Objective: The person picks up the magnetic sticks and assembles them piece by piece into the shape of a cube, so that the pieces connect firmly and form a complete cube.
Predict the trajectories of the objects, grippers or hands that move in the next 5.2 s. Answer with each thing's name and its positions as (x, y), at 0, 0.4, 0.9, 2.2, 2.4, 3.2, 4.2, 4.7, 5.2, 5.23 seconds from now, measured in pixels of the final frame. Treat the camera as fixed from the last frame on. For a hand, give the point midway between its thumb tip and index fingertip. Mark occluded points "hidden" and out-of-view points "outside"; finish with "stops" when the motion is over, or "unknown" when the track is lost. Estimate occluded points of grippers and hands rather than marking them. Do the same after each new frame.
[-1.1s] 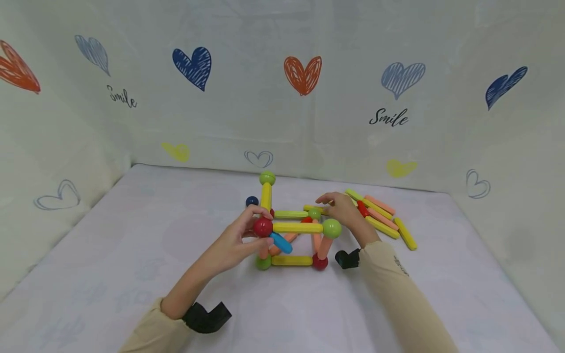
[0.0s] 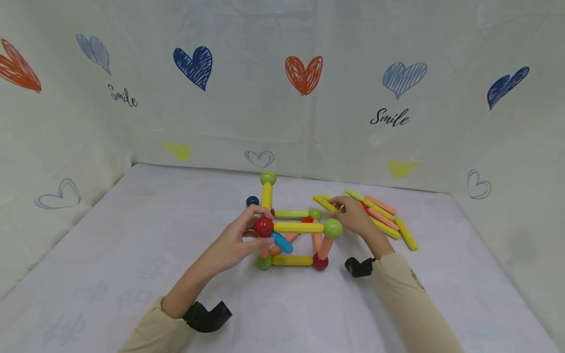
long yellow magnetic stick: (326, 204) (342, 200) (322, 248) (297, 252) (298, 251) (298, 249) (303, 251) (304, 253) (297, 254) (296, 254)
left hand: (270, 230) (270, 231) (271, 232) (271, 231) (270, 231) (269, 231) (264, 229) (265, 229) (265, 209) (265, 207)
right hand: (328, 209) (343, 209) (317, 256) (295, 259) (294, 258) (295, 255) (322, 258) (319, 262) (311, 278) (310, 278)

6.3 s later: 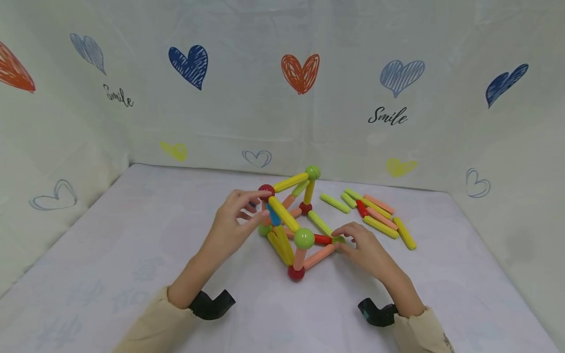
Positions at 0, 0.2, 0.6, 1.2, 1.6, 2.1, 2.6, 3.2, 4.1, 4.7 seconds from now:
long yellow magnetic stick: (404, 232) (404, 232) (404, 232) (404, 232) (404, 232) (404, 232) (404, 232) (406, 231) (408, 229) (375, 210)
left hand: (267, 206) (286, 229) (302, 243) (290, 235) (278, 229) (273, 221) stops
right hand: (331, 245) (334, 244) (334, 244) (332, 255) (325, 261) (322, 259) (322, 258) (375, 231) (415, 240) (384, 218)

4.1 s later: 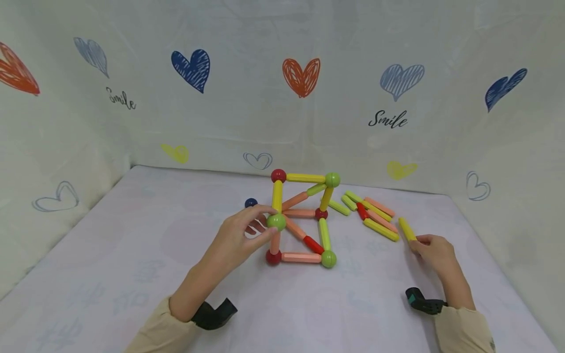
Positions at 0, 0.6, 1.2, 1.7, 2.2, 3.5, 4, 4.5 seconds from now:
long yellow magnetic stick: (408, 231) (376, 212) (322, 225) (311, 228) stops
left hand: (274, 225) (274, 225) (274, 225) (275, 225) (275, 225) (243, 202) (247, 205) (247, 212)
right hand: (415, 242) (385, 220) (331, 233) (321, 236) (324, 231) stops

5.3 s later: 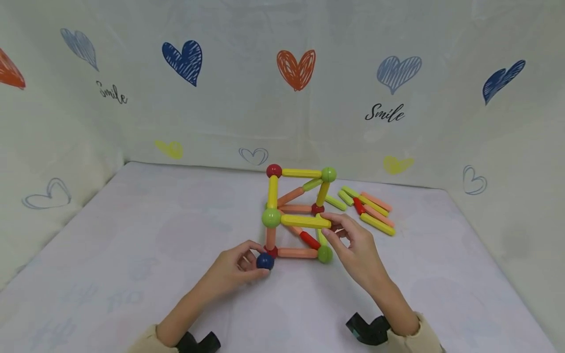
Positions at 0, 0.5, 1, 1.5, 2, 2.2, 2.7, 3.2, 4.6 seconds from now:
dark blue magnetic ball: (265, 262) (301, 273) (305, 274) (304, 274) (304, 274) (304, 274) (304, 274) (304, 273) (339, 223)
left hand: (264, 265) (302, 278) (308, 277) (279, 216) (286, 220) stops
right hand: (320, 226) (321, 225) (321, 226) (322, 225) (322, 226) (322, 226) (309, 255) (299, 275) (361, 223)

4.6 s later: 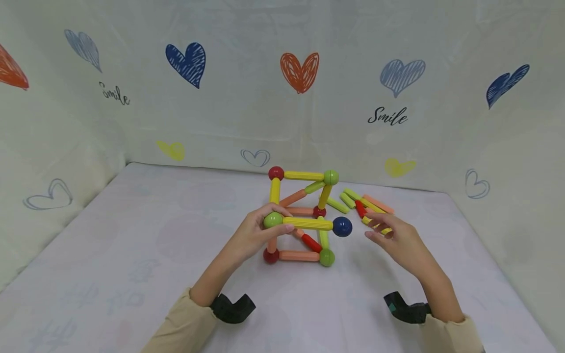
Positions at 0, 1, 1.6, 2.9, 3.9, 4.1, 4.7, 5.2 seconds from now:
long yellow magnetic stick: (379, 227) (375, 231) (375, 230) (335, 245) stops
right hand: (363, 226) (382, 244) (381, 243) (331, 253) (336, 251) (343, 250) (365, 226) (379, 221)

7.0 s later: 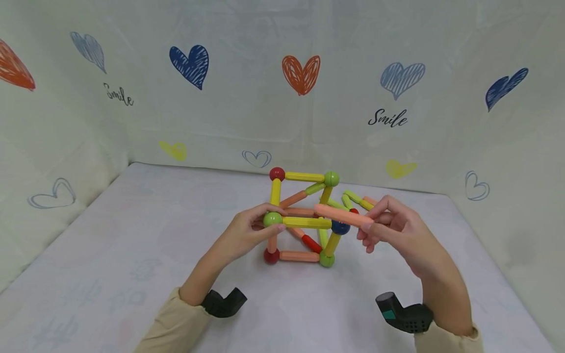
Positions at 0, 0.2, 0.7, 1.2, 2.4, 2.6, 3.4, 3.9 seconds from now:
long salmon-pink magnetic stick: (344, 217) (318, 240) (291, 258) (293, 249) stops
right hand: (364, 225) (336, 247) (298, 258) (302, 249) (323, 257) (350, 240) (363, 224) (359, 222)

